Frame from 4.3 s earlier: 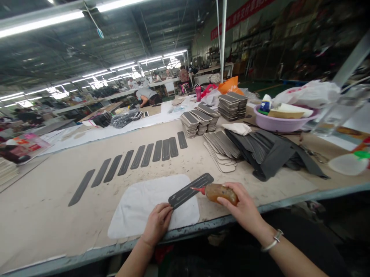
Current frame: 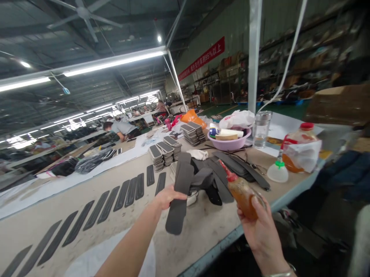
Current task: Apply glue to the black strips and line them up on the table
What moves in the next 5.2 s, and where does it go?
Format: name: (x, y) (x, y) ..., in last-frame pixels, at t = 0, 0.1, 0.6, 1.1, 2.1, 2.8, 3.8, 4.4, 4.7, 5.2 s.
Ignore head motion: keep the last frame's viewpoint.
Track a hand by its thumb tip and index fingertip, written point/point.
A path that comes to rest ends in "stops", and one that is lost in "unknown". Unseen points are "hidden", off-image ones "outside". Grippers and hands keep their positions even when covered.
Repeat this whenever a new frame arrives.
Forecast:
glue bottle with red nozzle: (244, 196) (237, 197) (199, 209) (190, 216) (151, 261) (160, 246) (156, 259) (184, 224) (178, 232) (159, 260)
long black strip: hidden (164, 218) (135, 263) (161, 228) (155, 231) stops
long black strip: hidden hidden (149, 252) (107, 263) stops
right hand: (252, 197)/(256, 194) (244, 199)/(250, 194) (205, 210)/(211, 201) (190, 215)/(197, 206) (156, 270)/(152, 254) (165, 256)/(160, 244) (163, 264)/(157, 251) (186, 229)/(187, 218) (180, 238)/(181, 225) (164, 266)/(159, 252)

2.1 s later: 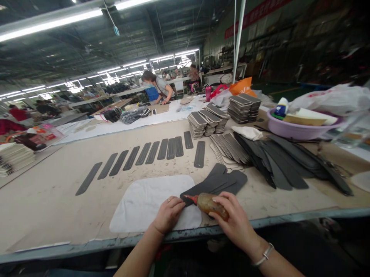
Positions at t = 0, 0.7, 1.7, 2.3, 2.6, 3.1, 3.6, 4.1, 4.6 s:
glue bottle with red nozzle: (210, 205) (218, 197) (216, 205) (242, 190) (237, 193) (219, 207) (249, 187) (250, 188) (209, 203)
long black strip: (203, 185) (208, 185) (212, 185) (213, 183) (213, 183) (214, 184) (218, 182) (217, 182) (207, 182)
right hand: (215, 212)/(213, 200) (222, 206)/(220, 196) (222, 211)/(219, 200) (244, 194)/(246, 185) (240, 199)/(242, 189) (223, 212)/(220, 201) (251, 191)/(253, 182) (250, 191)/(253, 183) (213, 209)/(212, 198)

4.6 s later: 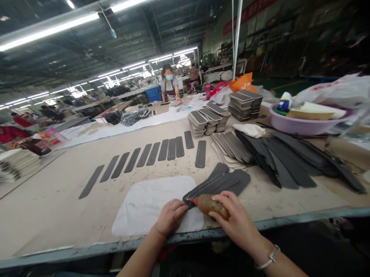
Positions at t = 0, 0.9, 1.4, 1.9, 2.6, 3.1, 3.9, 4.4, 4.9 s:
glue bottle with red nozzle: (211, 205) hidden hidden (241, 186) (262, 188) (220, 197) (185, 216) (206, 203) (215, 200)
long black strip: (206, 185) (104, 201) (57, 224) (76, 209) (69, 215) stops
long black strip: hidden hidden hidden (206, 190) (211, 189) (185, 198) (179, 200) stops
left hand: (185, 210)/(190, 208) (102, 215)/(108, 212) (57, 245)/(64, 242) (75, 216)/(74, 216) (194, 198)/(191, 195) (161, 210)/(159, 206) (161, 226)/(167, 221) stops

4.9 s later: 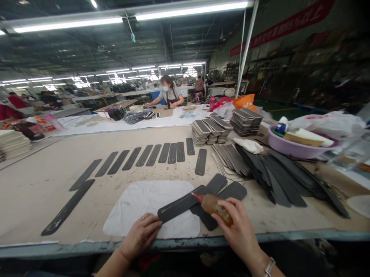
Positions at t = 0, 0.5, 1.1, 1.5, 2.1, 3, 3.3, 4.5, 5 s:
glue bottle with red nozzle: (215, 208) (196, 219) (208, 216) (187, 227) (230, 208) (206, 214) (185, 221) hidden hidden
long black strip: (182, 204) (182, 204) (181, 205) (181, 205) (183, 205) (183, 204) (180, 204) (77, 211) (82, 205)
left hand: (157, 227)/(163, 225) (157, 228)/(163, 225) (157, 228)/(163, 225) (158, 228)/(163, 226) (158, 227)/(164, 225) (158, 227)/(163, 225) (158, 228)/(162, 225) (62, 239)/(67, 242) (64, 236)/(68, 238)
right hand: (218, 214)/(219, 203) (200, 227)/(197, 216) (210, 223)/(211, 211) (193, 235)/(189, 224) (231, 211)/(232, 201) (206, 217)/(209, 206) (188, 226)/(188, 213) unknown

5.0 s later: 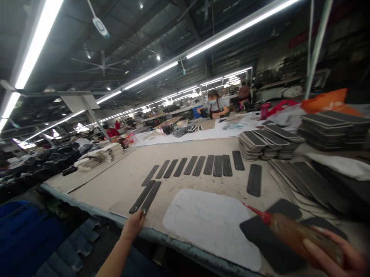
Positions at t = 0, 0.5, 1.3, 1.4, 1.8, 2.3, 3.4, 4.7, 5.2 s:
glue bottle with red nozzle: hidden (353, 234) (365, 237) (362, 236) (367, 238) (299, 233) (223, 220) (251, 218) (223, 229)
long black strip: (299, 235) (299, 235) (301, 240) (301, 239) (310, 240) (223, 206) (213, 205) stops
left hand: (140, 217)/(141, 219) (185, 212)/(184, 212) (276, 260)/(276, 262) (277, 261)/(278, 263) (253, 230)/(257, 234) (201, 219)/(205, 216) (195, 221)/(200, 221) stops

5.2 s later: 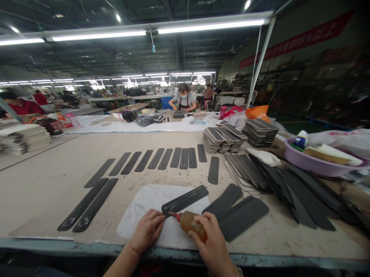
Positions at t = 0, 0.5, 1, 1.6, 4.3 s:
glue bottle with red nozzle: (192, 224) (223, 204) (225, 208) (187, 219) (284, 219)
right hand: (196, 231)/(196, 218) (224, 207)/(228, 199) (226, 211)/(230, 203) (189, 224)/(191, 213) (295, 223)/(292, 216)

